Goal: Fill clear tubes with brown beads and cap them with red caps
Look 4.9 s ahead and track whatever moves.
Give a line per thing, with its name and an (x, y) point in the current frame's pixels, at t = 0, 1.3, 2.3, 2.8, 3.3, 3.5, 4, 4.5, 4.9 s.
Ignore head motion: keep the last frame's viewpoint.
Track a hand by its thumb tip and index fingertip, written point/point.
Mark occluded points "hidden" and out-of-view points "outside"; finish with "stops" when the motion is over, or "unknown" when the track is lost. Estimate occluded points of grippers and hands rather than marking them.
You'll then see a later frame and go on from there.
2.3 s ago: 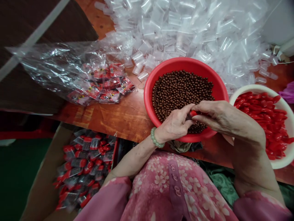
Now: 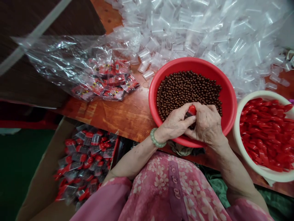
clear plastic tube: (189, 116) (188, 116) (186, 119) (162, 133) hidden hidden hidden hidden hidden
red plastic cap: (192, 110) (192, 105) (189, 109) (165, 124) hidden hidden hidden hidden hidden
left hand: (198, 117)/(201, 108) (190, 95)/(197, 100) (188, 105)/(194, 112) (161, 119)/(172, 113) (83, 138)/(87, 127) (147, 88)/(148, 83) unknown
right hand: (183, 123)/(189, 103) (179, 122)/(189, 96) (181, 119)/(187, 106) (179, 130)/(189, 104) (188, 112)/(190, 113) (191, 111)/(192, 114) (190, 112)/(192, 116) (188, 113)/(191, 117) (187, 114)/(190, 118)

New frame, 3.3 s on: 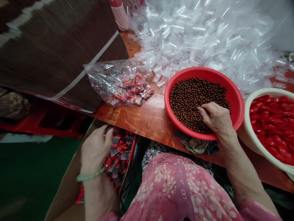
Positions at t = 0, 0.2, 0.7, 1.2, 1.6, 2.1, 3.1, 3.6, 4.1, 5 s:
clear plastic tube: hidden hidden hidden hidden (158, 93) (171, 98) (187, 96) (182, 91) (190, 102) (203, 119)
clear plastic tube: hidden hidden hidden hidden hidden (180, 92) (186, 102) (188, 105) (207, 99) (224, 93)
left hand: (115, 131)/(119, 121) (162, 92)/(162, 89) unknown
right hand: (198, 108)/(200, 110) (201, 107)/(202, 111) (200, 108)/(202, 113) (199, 110)/(201, 114) (197, 111)/(200, 115) (185, 100)/(180, 91) (197, 110)/(194, 114) (185, 115)/(182, 113) (200, 110)/(196, 106) (211, 100)/(210, 93)

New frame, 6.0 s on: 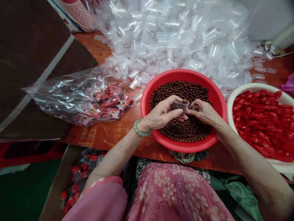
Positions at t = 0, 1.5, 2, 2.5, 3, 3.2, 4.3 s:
clear plastic tube: (181, 106) (172, 114) (165, 114) (167, 120) (170, 119) (169, 120) (177, 122)
clear plastic tube: (193, 107) (184, 108) stops
red plastic cap: hidden hidden hidden (258, 110) (185, 119) (188, 112) (189, 121)
left hand: (186, 112)/(184, 107) (178, 121)/(181, 109) (167, 129)/(174, 104) (168, 134)/(177, 110) (174, 126)/(179, 114) (184, 126)/(176, 117) (185, 127)/(181, 123)

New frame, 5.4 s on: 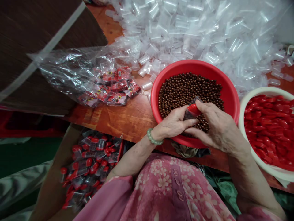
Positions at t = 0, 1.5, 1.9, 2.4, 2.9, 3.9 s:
clear plastic tube: (190, 115) (189, 116) (186, 114) (185, 112) (191, 138) hidden
red plastic cap: (194, 110) (194, 111) (190, 108) (189, 107) (193, 131) hidden
left hand: (200, 121)/(198, 118) (204, 124)/(195, 122) (206, 121)/(195, 120) (205, 119)/(195, 118) (197, 128)/(197, 131) (105, 141)/(107, 134)
right hand: (185, 130)/(190, 103) (184, 127)/(188, 100) (179, 122)/(187, 97) (180, 120)/(186, 97) (181, 138)/(194, 120) (196, 104)/(195, 101)

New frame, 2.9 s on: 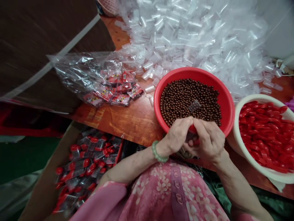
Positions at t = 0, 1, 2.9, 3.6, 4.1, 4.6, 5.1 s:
clear plastic tube: (194, 106) (194, 107) (189, 108) (189, 110) (190, 113) (187, 105) (179, 100)
red plastic cap: hidden hidden hidden (203, 103) (200, 108) (199, 101) (198, 98)
left hand: (196, 126)/(196, 130) (109, 138)/(111, 131) (187, 119)/(194, 103) (190, 120)/(194, 110) (193, 124)/(195, 116) (195, 115)/(194, 109) (193, 106)/(185, 101)
right hand: (182, 136)/(194, 118) (195, 107)/(194, 104) (236, 128)/(235, 132) (194, 113)/(189, 107) (193, 119)/(194, 114) (197, 113)/(195, 104) (196, 97)/(194, 98)

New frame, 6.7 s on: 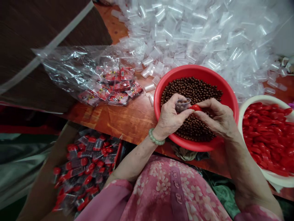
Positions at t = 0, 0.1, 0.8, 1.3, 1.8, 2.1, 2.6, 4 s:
clear plastic tube: (182, 106) (184, 107) (186, 111) (188, 115) (186, 112) (185, 110) (185, 112) hidden
red plastic cap: (195, 108) (201, 104) (192, 105) (191, 108) (190, 106) (188, 104) (186, 106) hidden
left hand: (194, 110)/(186, 105) (196, 111)/(188, 106) (195, 116)/(190, 114) (197, 121)/(194, 118) (201, 118)/(196, 116) (203, 116)/(195, 115) (201, 115)/(192, 117) (150, 107)/(154, 105)
right hand: (194, 112)/(194, 108) (200, 107)/(200, 102) (193, 109)/(191, 104) (193, 113)/(190, 111) (181, 124)/(185, 100) (181, 118)/(184, 97) (180, 120)/(181, 100) (184, 115)/(185, 115)

